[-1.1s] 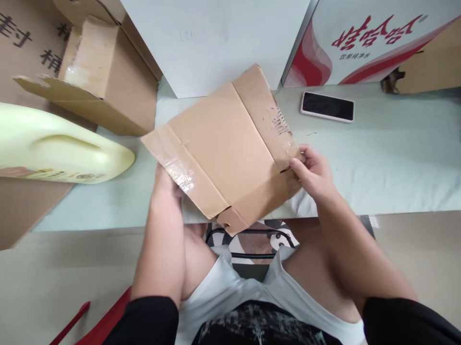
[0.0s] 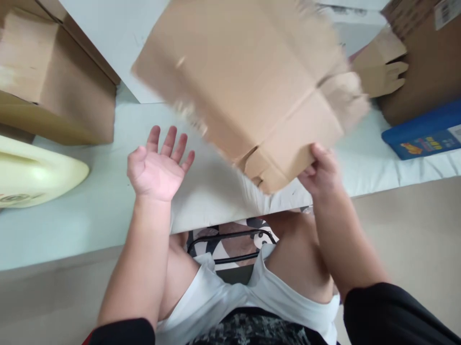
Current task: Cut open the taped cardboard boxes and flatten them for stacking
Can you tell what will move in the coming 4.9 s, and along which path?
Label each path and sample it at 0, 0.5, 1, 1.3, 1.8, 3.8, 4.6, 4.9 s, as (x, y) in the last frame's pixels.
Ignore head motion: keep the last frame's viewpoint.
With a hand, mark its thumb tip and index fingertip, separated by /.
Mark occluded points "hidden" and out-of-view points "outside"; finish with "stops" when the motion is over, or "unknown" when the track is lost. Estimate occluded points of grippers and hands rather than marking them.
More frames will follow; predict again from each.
small taped cardboard box: (252, 86) (428, 62) (437, 48) (355, 74) stops
small taped cardboard box: (54, 86) (54, 86) (54, 86) (54, 86) (54, 86) (169, 158) (154, 191) (180, 176)
left hand: (146, 144)/(157, 132) (156, 146)/(164, 145) (164, 145)/(171, 145) (160, 145)/(166, 145) (118, 148)/(131, 148) (148, 153)/(133, 144) (126, 161)/(128, 147) (148, 169)/(127, 156)
right hand: (311, 143)/(311, 154) (447, 107)/(426, 121) outside/(455, 97) (371, 94)/(372, 92) (284, 114)/(283, 114) (238, 226)/(241, 227) (225, 270)/(237, 230) (243, 219)/(263, 186)

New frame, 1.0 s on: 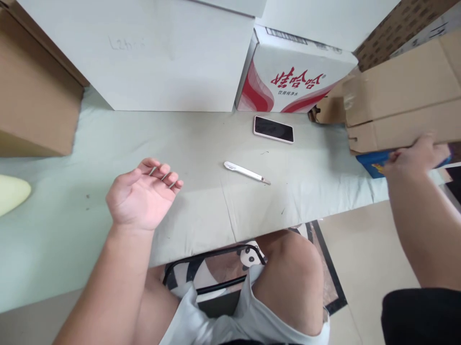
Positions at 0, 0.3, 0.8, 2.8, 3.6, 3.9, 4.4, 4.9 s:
small taped cardboard box: (407, 96) (339, 107) stops
small taped cardboard box: (32, 101) (32, 101) (32, 101) (171, 195) (196, 220) (209, 197) (212, 178) (217, 181)
left hand: (141, 169)/(151, 167) (136, 169)/(145, 167) (76, 175)/(96, 173) (116, 186)/(98, 171) (78, 206)/(87, 179) (113, 209)/(87, 186) (117, 208)/(89, 177) (165, 184)/(149, 156)
right hand: (428, 133)/(415, 133) (348, 122)/(349, 121) (275, 136)/(273, 136) (229, 276)/(231, 272) outside/(227, 281) (235, 266)/(257, 222) (253, 186)/(266, 175) (253, 237)/(230, 205)

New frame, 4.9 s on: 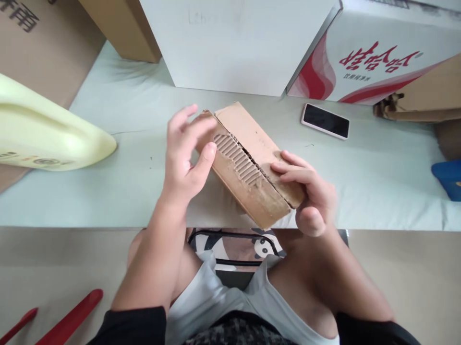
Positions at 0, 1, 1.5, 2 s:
small taped cardboard box: (249, 165) (239, 149) (257, 125) (246, 143)
left hand: (221, 151)/(210, 124) (175, 131)/(181, 118) (217, 152)/(222, 160) (204, 163)/(204, 120)
right hand: (304, 215)/(276, 183) (321, 168)/(285, 140) (285, 173)/(281, 138) (267, 182)/(261, 146)

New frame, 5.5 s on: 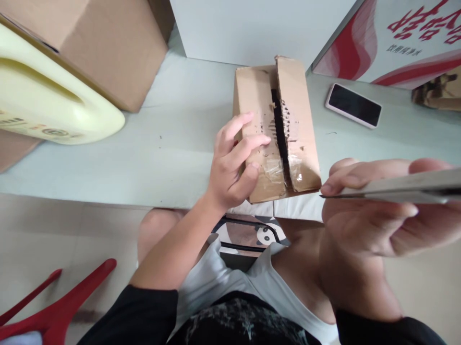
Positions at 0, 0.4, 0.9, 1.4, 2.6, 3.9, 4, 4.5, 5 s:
small taped cardboard box: (277, 129) (276, 128) (249, 98) (261, 95) (266, 107) (259, 107) (259, 107) (252, 110) (253, 109)
white utility knife: hidden (405, 124) (298, 143) hidden hidden hidden hidden hidden hidden
left hand: (259, 169)/(268, 145) (252, 167)/(264, 142) (220, 133)/(213, 115) (236, 142)/(221, 116) (237, 144)/(236, 129) (194, 103)/(208, 119) (195, 103)/(213, 115) (186, 107)/(215, 105) (188, 103)/(202, 120)

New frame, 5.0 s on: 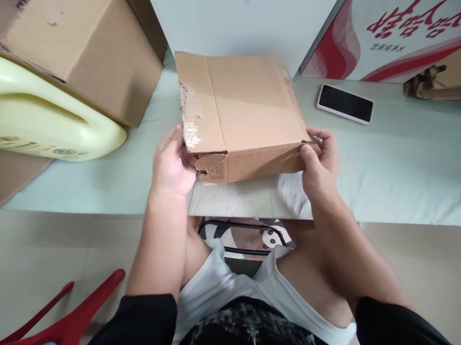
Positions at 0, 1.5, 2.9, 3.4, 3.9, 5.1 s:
small taped cardboard box: (241, 117) (238, 166) hidden outside outside outside
left hand: (180, 117)/(195, 131) (186, 140)/(190, 140) (156, 122)/(171, 110) (176, 118)/(187, 119) (188, 120)/(195, 124) (129, 132)/(135, 149)
right hand: (304, 146)/(306, 134) (298, 159)/(299, 135) outside unknown

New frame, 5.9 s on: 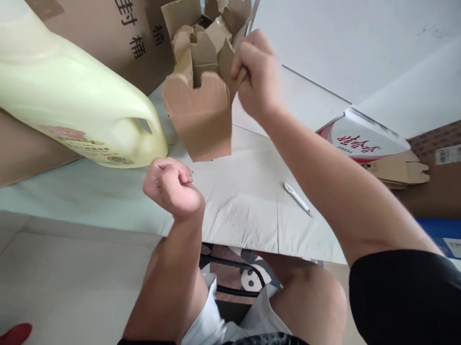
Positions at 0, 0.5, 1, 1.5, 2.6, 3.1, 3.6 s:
small taped cardboard box: (202, 105) (258, 185) (260, 209) (254, 216) (240, 191) (262, 162) (258, 180)
left hand: (179, 169)/(180, 184) (205, 152)/(200, 136) (233, 162)/(227, 170) (241, 162)/(239, 168) (231, 161)/(244, 155) (244, 162)/(244, 185) (246, 190)/(240, 199)
right hand: (244, 75)/(238, 79) (307, 190)/(307, 203) (328, 212)/(329, 211) (293, 240)/(329, 213) (310, 209)/(287, 193) (317, 240)/(304, 204) (297, 223)/(291, 214)

